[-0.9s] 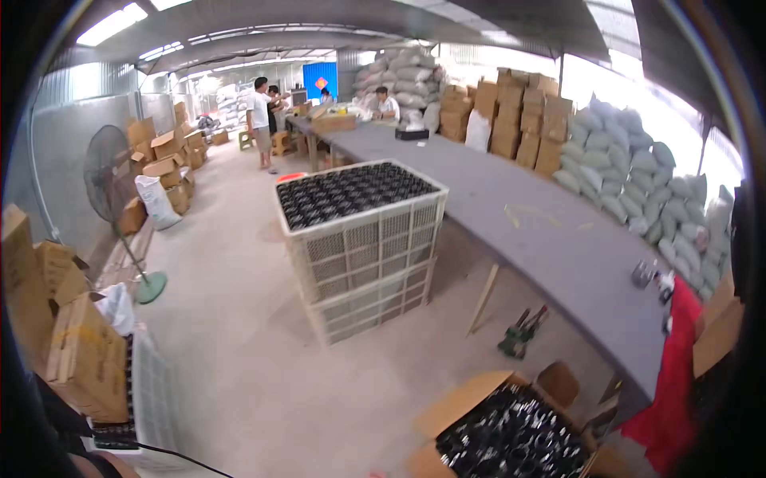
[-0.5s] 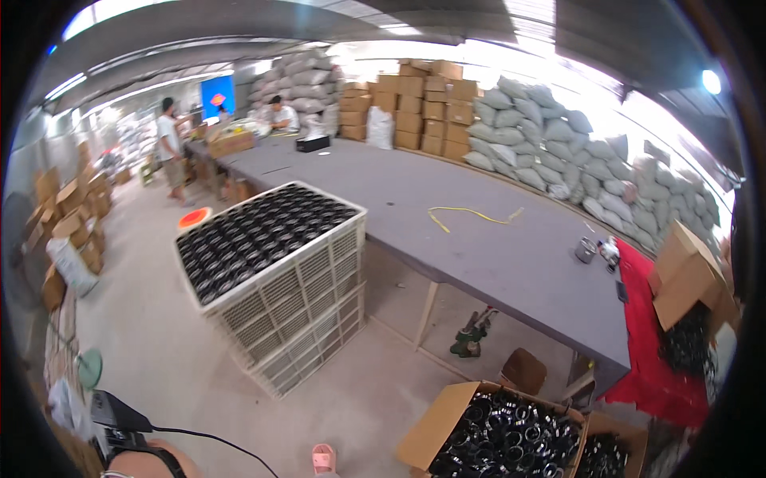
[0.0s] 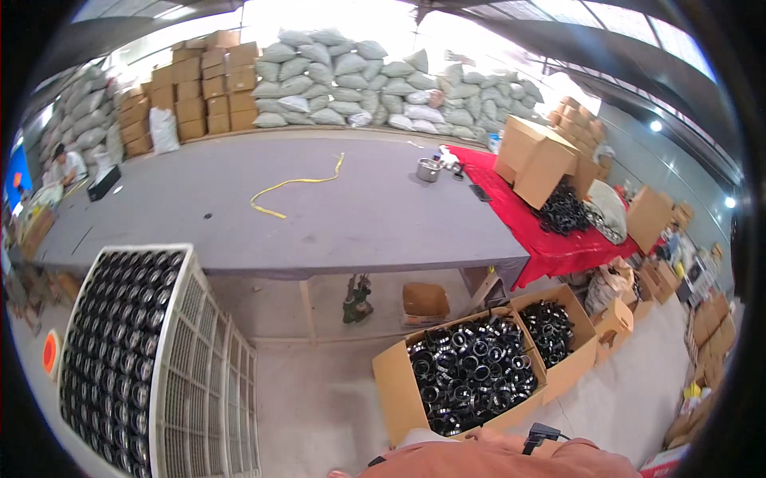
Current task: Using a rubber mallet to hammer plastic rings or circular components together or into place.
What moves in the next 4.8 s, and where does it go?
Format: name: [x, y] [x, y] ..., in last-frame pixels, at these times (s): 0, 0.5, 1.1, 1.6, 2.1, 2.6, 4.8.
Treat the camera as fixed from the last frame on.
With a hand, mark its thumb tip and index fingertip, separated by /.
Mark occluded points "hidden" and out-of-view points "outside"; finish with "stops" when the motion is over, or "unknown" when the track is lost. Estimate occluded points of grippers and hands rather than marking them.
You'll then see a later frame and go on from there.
left hand: [375, 433]/[370, 421] [327, 253]/[334, 256] [369, 217]/[361, 208] [361, 221]/[353, 210] [361, 224]/[354, 211] [362, 223]/[355, 210] [394, 76]/[403, 76]
right hand: [462, 443]/[465, 438] [465, 415]/[468, 419] [458, 246]/[464, 248] [442, 194]/[446, 198] [433, 177]/[436, 182] [430, 192]/[428, 198] [414, 260]/[416, 269]

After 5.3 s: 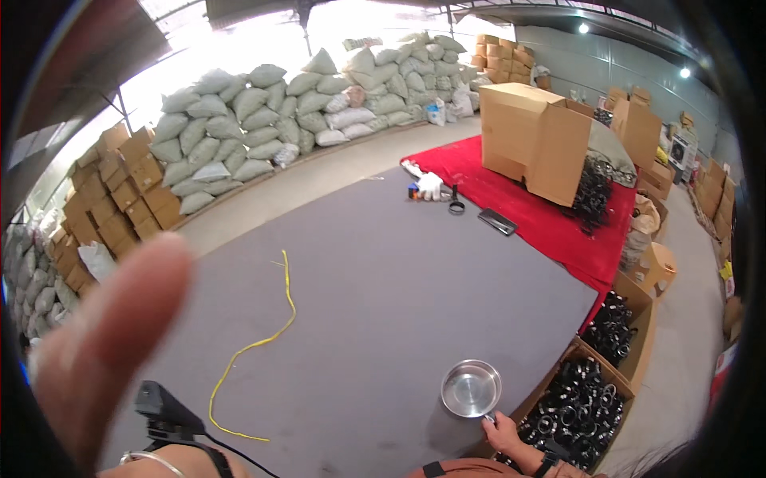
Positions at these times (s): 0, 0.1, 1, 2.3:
left hand: [150, 194]/[204, 142] [171, 174]/[221, 130] [106, 423]/[134, 290] outside

